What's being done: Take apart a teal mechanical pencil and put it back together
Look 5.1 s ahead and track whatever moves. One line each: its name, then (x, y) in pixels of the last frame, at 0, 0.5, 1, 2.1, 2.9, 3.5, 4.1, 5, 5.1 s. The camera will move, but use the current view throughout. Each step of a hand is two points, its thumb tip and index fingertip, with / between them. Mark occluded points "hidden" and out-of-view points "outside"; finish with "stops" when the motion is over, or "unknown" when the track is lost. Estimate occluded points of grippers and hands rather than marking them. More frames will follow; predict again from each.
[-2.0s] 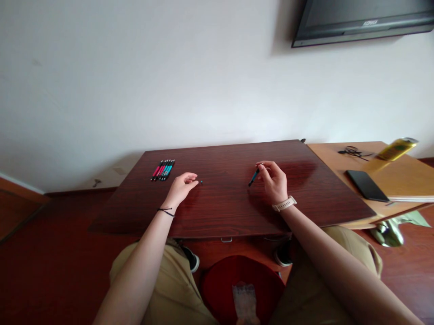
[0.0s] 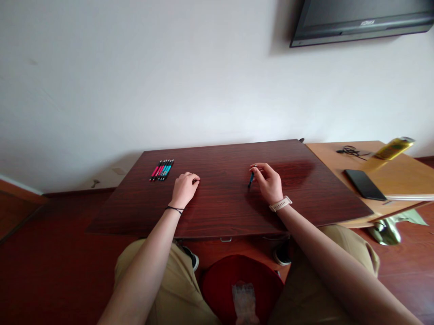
teal mechanical pencil: (252, 179) (252, 179) (245, 172) (229, 176) stops
left hand: (198, 181)/(200, 181) (197, 181)/(199, 183) (201, 177)/(204, 179) (214, 177)/(214, 177) stops
right hand: (253, 169)/(252, 168) (253, 169)/(251, 168) (257, 167)/(255, 166) (244, 177)/(243, 174) (245, 177)/(244, 174) (244, 176)/(242, 179) (245, 175)/(243, 178) (243, 175)/(243, 181) (242, 178)/(242, 178)

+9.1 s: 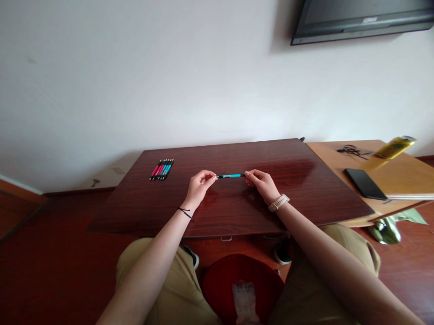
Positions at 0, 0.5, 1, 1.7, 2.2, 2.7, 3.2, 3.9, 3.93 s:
teal mechanical pencil: (232, 176) (231, 176) (233, 174) (262, 177) (256, 175) (261, 177) (262, 177) (242, 184) (242, 184)
small metal pencil cone tip: (217, 177) (215, 177) (208, 175) hidden hidden hidden hidden (221, 179) (222, 179)
left hand: (217, 178)/(215, 177) (214, 178)/(213, 178) (206, 175)/(205, 174) (197, 182)/(195, 180) (199, 179)/(201, 180) (212, 182)/(214, 183) (213, 183)/(215, 183) (221, 181)/(220, 179) (221, 182)/(221, 179)
right hand: (246, 173)/(246, 179) (243, 178)/(243, 174) (247, 174)/(246, 173) (264, 166)/(259, 166) (254, 170)/(251, 171) (251, 173)/(260, 183) (250, 174)/(264, 185) (240, 186)/(236, 181) (240, 186)/(236, 181)

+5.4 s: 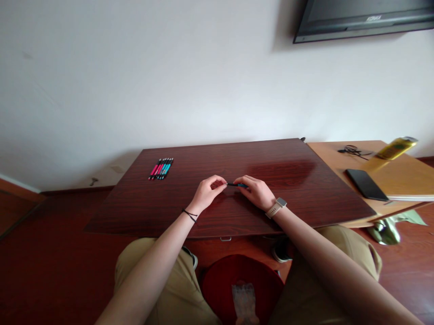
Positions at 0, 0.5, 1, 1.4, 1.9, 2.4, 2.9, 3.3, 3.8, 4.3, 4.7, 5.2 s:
teal mechanical pencil: (240, 185) (240, 186) (240, 187) (240, 186) (231, 175) stops
small metal pencil cone tip: (226, 184) (226, 184) (227, 186) (226, 184) (216, 176) stops
left hand: (226, 185)/(226, 185) (226, 185)/(226, 185) (227, 188)/(227, 187) (226, 186)/(226, 186) (217, 178)/(215, 177) stops
right hand: (239, 187)/(234, 185) (239, 188)/(233, 185) (238, 189)/(233, 187) (238, 188)/(233, 183) (247, 174)/(247, 172) (248, 171)/(248, 174) (249, 170)/(252, 182) (249, 171)/(253, 182) (249, 171)/(253, 182) (249, 170)/(251, 181) (251, 169)/(254, 183) (246, 175)/(245, 172)

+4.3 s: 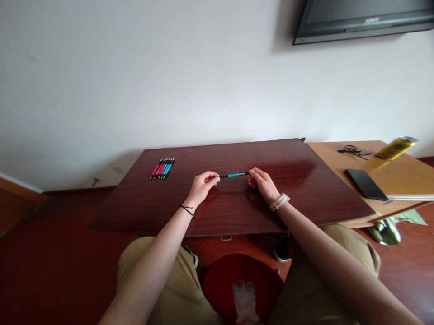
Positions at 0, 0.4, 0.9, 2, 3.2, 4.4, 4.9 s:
right hand: (249, 170)/(252, 181) (251, 168)/(254, 183) (246, 175)/(245, 172) (245, 173)/(249, 183) (245, 174)/(247, 181) (246, 175)/(243, 174) (243, 177)/(242, 176)

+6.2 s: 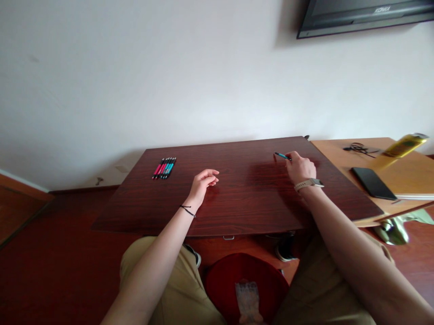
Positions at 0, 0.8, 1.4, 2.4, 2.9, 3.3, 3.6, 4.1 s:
teal mechanical pencil: (284, 157) (273, 160) (291, 159) stops
left hand: (215, 177)/(218, 175) (217, 178)/(220, 176) (216, 178)/(218, 176) (228, 187)/(233, 190) (229, 188)/(233, 191) (228, 187)/(231, 190) (186, 171)/(183, 170) (170, 177)/(165, 177)
right hand: (286, 160)/(287, 158) (279, 168)/(279, 166) (294, 167)/(296, 165) (244, 186)/(243, 186) stops

